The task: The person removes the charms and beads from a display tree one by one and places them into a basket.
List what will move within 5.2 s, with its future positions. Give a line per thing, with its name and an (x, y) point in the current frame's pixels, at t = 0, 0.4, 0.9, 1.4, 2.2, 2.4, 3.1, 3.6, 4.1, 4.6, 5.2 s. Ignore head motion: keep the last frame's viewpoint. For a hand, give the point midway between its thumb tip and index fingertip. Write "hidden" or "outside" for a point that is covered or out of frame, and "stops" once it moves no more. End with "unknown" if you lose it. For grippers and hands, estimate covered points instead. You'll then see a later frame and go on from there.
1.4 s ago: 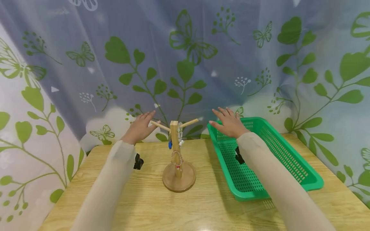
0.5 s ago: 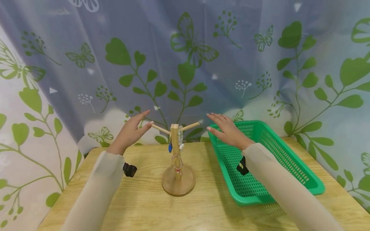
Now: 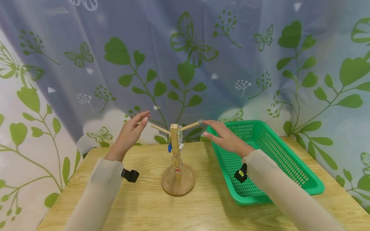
clear bead bracelet with white charm: (180, 137) (180, 137) (180, 137) (180, 137) (179, 136) (179, 136) (179, 136) (180, 134) (184, 132) (190, 130) (203, 124)
left hand: (152, 115) (156, 118) (161, 120) (165, 126) stops
right hand: (202, 126) (195, 133) (191, 136) (182, 140) (178, 142) (178, 142) (178, 142) (180, 137) (182, 135) (189, 130) (201, 125)

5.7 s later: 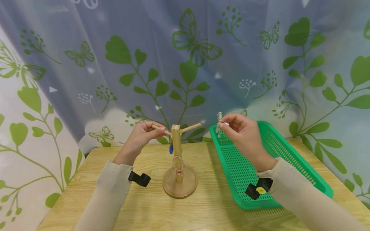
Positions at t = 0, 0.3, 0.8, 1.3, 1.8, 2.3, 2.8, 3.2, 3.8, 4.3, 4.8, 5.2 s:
clear bead bracelet with white charm: (219, 124) (227, 129) (238, 135) (242, 140) (241, 143) (245, 145) (243, 146) (241, 150) (238, 162) (237, 163) (239, 164) (245, 168)
right hand: (218, 124) (225, 127) (236, 131) (239, 136) (239, 139) (243, 140) (242, 139) (240, 143) (235, 151) (235, 153) (235, 152) (234, 150)

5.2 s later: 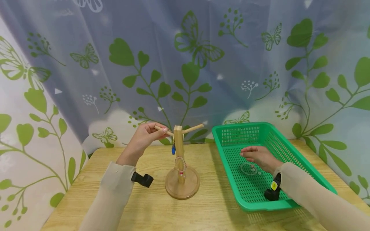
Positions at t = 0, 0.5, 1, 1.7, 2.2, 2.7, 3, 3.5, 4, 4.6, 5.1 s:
right hand: (237, 151) (233, 146) (232, 143) (220, 147) (210, 157) (194, 171) (186, 175) (187, 170) (186, 167) (183, 165) (183, 164)

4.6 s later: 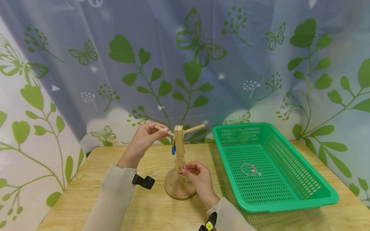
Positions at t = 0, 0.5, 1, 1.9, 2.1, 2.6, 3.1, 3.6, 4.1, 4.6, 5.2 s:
pink bead bracelet with red charm: (180, 166) (180, 166) (180, 166) (180, 168) (180, 169) (178, 170) (180, 171) (187, 170) (205, 166) (222, 163) (239, 156)
right hand: (184, 166) (184, 165) (184, 162) (181, 160) (181, 161) (180, 162) (182, 162) (189, 160) (206, 157) (223, 154) (237, 147)

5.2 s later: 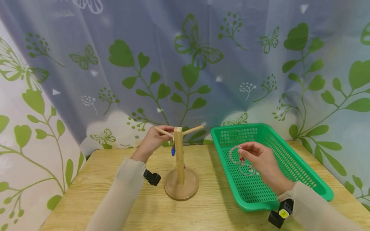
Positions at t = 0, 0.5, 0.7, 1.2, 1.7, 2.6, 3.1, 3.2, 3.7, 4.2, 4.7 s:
pink bead bracelet with red charm: (237, 155) (246, 149) (247, 148) (246, 145) (244, 146) (242, 156) (243, 162) (243, 163) (239, 169) stops
left hand: (176, 131) (183, 129) (185, 131) (185, 134) (181, 133) (173, 134) (170, 136) (170, 137) (167, 142) (167, 143) (169, 146)
right hand: (235, 147) (243, 141) (244, 140) (243, 138) (241, 139) (239, 148) (239, 154) (239, 156) (241, 147) (231, 145) (220, 154)

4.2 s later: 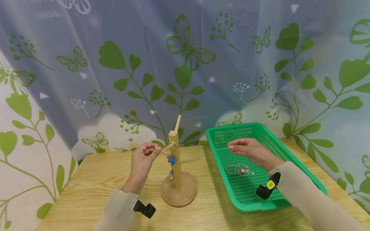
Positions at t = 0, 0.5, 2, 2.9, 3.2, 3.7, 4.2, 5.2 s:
wooden display tree: (177, 172) (180, 166) stops
blue charm keychain with gold ring: (172, 158) (172, 158) (181, 154) (179, 154) (179, 154) (180, 154) (180, 154) (188, 151)
left hand: (161, 146) (163, 148) (167, 150) stops
right hand: (226, 145) (214, 155) (184, 155) (180, 155) (180, 154) (180, 155) (181, 156) (191, 151)

